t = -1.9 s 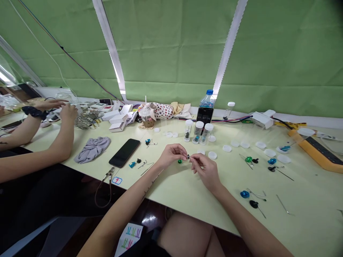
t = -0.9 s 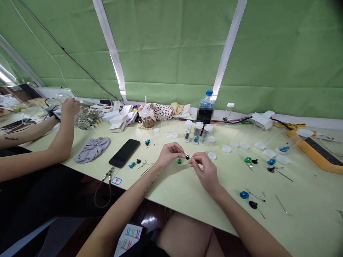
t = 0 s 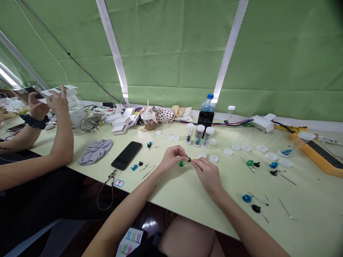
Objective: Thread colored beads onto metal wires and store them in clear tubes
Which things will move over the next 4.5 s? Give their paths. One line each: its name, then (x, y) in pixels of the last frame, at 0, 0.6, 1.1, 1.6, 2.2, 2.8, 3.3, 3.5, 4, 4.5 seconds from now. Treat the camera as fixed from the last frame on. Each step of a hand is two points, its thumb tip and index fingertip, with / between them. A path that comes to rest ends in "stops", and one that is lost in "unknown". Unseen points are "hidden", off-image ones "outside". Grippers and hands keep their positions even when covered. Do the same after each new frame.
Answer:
left hand: (189, 159)/(185, 157) (191, 161)/(189, 158) (174, 145)/(175, 144) (175, 155)/(178, 155) (180, 155)/(184, 153) (177, 151)/(178, 151) (186, 170)/(187, 162) (186, 167)/(186, 164) (185, 166)/(184, 160) (186, 164)/(182, 160)

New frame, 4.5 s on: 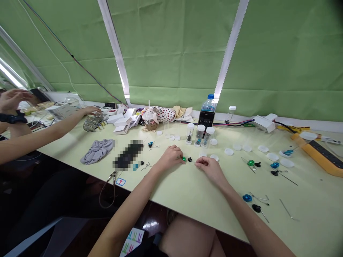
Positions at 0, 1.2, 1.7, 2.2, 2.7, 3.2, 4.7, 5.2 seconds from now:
bent metal wire: hidden hidden (177, 156) (177, 156) (177, 152) (177, 153) (183, 149) (192, 160)
left hand: (186, 163)/(183, 159) (190, 157)/(189, 157) (177, 144)/(180, 148) (172, 153)/(179, 152) (173, 152)/(174, 151) (171, 153)/(174, 154) (184, 151)/(182, 151) (190, 159)/(190, 158)
right hand: (197, 164)/(197, 166) (200, 166)/(201, 169) (202, 161)/(203, 164) (216, 155)/(216, 150) (215, 159)/(215, 154) (215, 153)/(215, 150) (198, 159)/(197, 154) (197, 161)/(194, 156)

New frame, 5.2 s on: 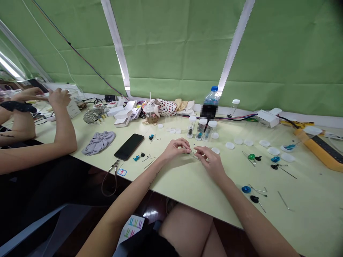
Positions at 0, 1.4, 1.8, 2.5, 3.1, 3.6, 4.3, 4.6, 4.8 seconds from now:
green bead: hidden (182, 145) (179, 143) (182, 146) (185, 145) (185, 144) (186, 145) (190, 160) (190, 160)
left hand: (191, 152)/(191, 150) (184, 145)/(185, 144) (180, 143)/(183, 141) (184, 148)/(182, 146) (189, 149)/(186, 145) (189, 149)/(185, 145) (189, 148)/(186, 147) (192, 165)/(191, 162) (192, 165)/(191, 161)
right hand: (198, 154)/(195, 149) (205, 154)/(204, 157) (200, 156)/(200, 159) (203, 156)/(203, 158) (201, 156)/(201, 157) (207, 157)/(201, 157) (204, 157)/(200, 159) (203, 156)/(201, 157) (200, 152)/(200, 153)

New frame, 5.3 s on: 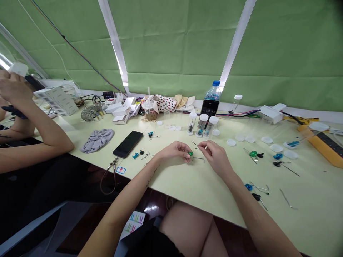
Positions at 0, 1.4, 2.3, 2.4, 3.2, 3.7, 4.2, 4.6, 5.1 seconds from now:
green bead: (191, 153) (190, 151) (190, 156) (190, 156) (185, 144) (188, 154) stops
bent metal wire: (197, 144) (196, 151) (195, 154) (195, 154) (187, 136) (193, 144) stops
left hand: (191, 157)/(193, 155) (189, 154)/(193, 151) (191, 155)/(195, 157) (191, 155)/(196, 156) (184, 141)/(188, 141) (188, 152)/(192, 152) stops
right hand: (201, 148)/(199, 149) (209, 151)/(201, 152) (205, 153)/(198, 154) (204, 153)/(198, 154) (202, 157)/(202, 159) (206, 162)/(203, 165) (200, 165)/(200, 168) stops

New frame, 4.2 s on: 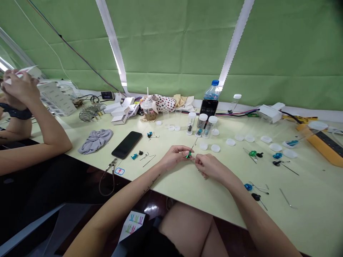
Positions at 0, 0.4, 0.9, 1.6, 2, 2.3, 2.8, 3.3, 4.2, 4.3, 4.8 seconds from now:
green bead: (189, 155) (189, 154) (189, 154) (186, 148) (182, 143) (184, 145) (186, 147) (187, 147) (186, 149) stops
bent metal wire: (193, 145) (193, 145) (193, 145) (187, 138) (181, 133) (184, 136) (186, 138) (185, 139) (185, 142) (186, 143) (187, 145)
bent metal wire: (194, 160) (194, 159) (194, 159) (192, 154) (191, 149) (192, 148) (192, 149) (192, 149) (192, 151) stops
left hand: (189, 153)/(193, 152) (189, 153)/(193, 152) (189, 152)/(193, 152) (184, 147)/(187, 144) (180, 142)/(183, 140) (183, 144)/(186, 142) (185, 146)/(188, 143) (187, 148)/(188, 145) (189, 152)/(189, 150) (189, 153)/(189, 151) (190, 155)/(191, 153)
right hand: (199, 165)/(200, 169) (199, 164)/(200, 168) (199, 163)/(199, 167) (194, 157)/(195, 159) (194, 152)/(193, 154) (196, 151)/(194, 153) (197, 152)/(194, 153) (198, 153)/(194, 152) (198, 151)/(194, 153) (198, 151)/(194, 153) (196, 152)/(195, 157)

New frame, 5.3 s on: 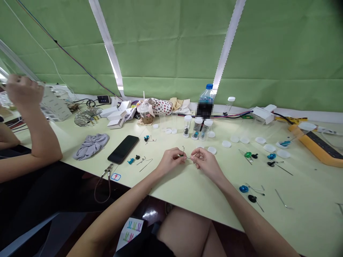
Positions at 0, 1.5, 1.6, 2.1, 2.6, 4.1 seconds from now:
right hand: (192, 157)/(193, 156) (193, 157)/(190, 161) (193, 157)/(191, 163) (196, 159)/(189, 157) (193, 158)/(189, 159) (199, 159)/(189, 156)

